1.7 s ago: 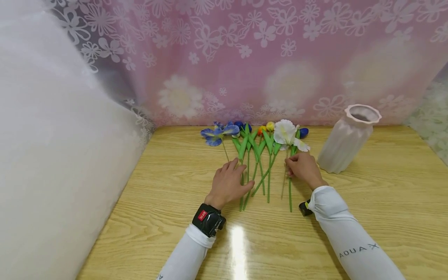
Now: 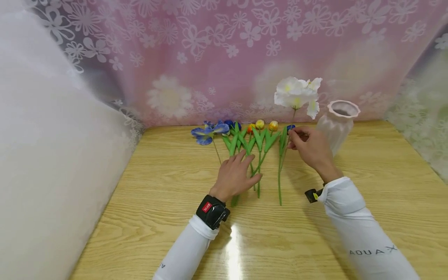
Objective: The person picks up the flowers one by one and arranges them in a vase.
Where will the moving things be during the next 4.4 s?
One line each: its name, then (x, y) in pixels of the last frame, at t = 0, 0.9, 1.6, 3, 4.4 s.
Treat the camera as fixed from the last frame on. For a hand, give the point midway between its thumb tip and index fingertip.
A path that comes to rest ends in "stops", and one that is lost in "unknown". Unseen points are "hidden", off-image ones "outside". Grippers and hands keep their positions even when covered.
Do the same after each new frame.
white iris flower: (297, 100) (355, 57) (441, 31) (378, 62) (343, 104)
left hand: (260, 164) (280, 152) (292, 144) (290, 154) (274, 160)
right hand: (290, 132) (327, 101) (378, 71) (358, 99) (310, 134)

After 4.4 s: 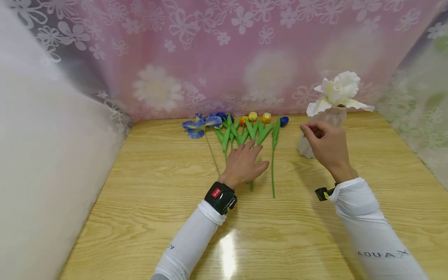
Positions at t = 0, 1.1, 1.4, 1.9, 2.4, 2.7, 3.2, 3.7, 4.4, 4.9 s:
blue tulip: (274, 145) (274, 145) (274, 145) (273, 146) (272, 145) (275, 138) (284, 112) (306, 96) (373, 69) (424, 57)
left hand: (268, 154) (255, 159) (252, 160) (249, 160) (251, 159) (256, 158) (265, 157) (275, 155) (291, 147) (294, 146)
right hand: (305, 127) (278, 151) (276, 154) (275, 155) (276, 151) (278, 145) (284, 128) (302, 117) (352, 98) (384, 80)

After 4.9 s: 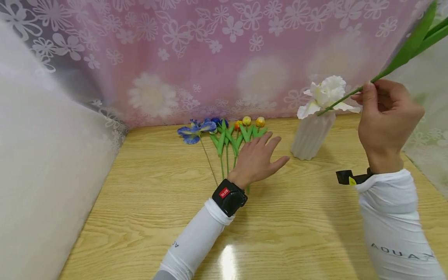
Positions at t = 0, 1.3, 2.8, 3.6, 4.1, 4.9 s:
blue tulip: (399, 61) (400, 63) (345, 102) stops
left hand: (286, 148) (284, 152) (272, 162) (260, 164) (253, 165) (246, 166)
right hand: (366, 83) (369, 85) (330, 119) (303, 138) (279, 149) (258, 152)

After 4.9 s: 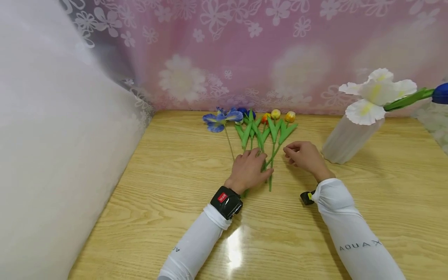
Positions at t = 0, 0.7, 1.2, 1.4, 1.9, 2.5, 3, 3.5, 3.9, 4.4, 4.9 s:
pale yellow tulip: (274, 142) (274, 142) (272, 142) (273, 143) (275, 141) (279, 132) (293, 119) (308, 111) (343, 95) (382, 93) (431, 82)
left hand: (272, 163) (267, 162) (264, 161) (264, 162) (265, 162) (271, 163) (276, 163) (281, 163) (286, 165) (292, 165) (292, 166)
right hand: (286, 149) (275, 146) (275, 149) (276, 150) (278, 150) (281, 143) (290, 135) (306, 129) (331, 124) (365, 118) (407, 97)

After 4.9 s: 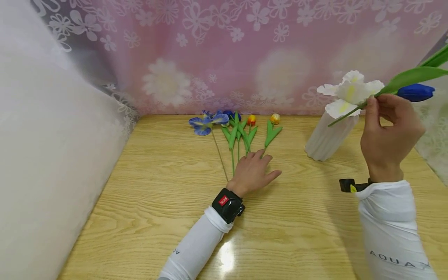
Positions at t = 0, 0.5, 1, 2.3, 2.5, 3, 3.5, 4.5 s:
pale yellow tulip: (395, 83) (420, 68) (418, 74) (387, 88) stops
left hand: (278, 165) (280, 165) (280, 166) (276, 165) (275, 165) (268, 165) (259, 164) (250, 164)
right hand: (376, 97) (409, 75) (420, 70) (359, 116) (351, 123) (315, 139) (285, 149) (266, 154)

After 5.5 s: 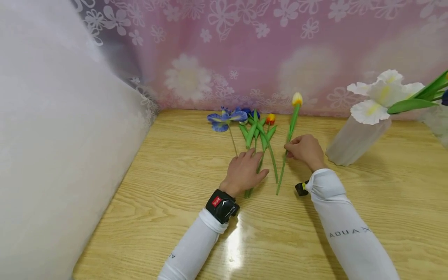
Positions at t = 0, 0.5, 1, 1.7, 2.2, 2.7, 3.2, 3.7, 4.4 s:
yellow tulip with orange base: (290, 134) (302, 114) (316, 103) (346, 95) (379, 94) (420, 88) outside outside outside
left hand: (268, 161) (277, 161) (285, 159) (304, 155) (317, 153) (326, 152) (325, 153) (327, 152) (329, 149)
right hand: (289, 148) (300, 132) (310, 126) (335, 121) (365, 118) (396, 108) (431, 91) outside outside

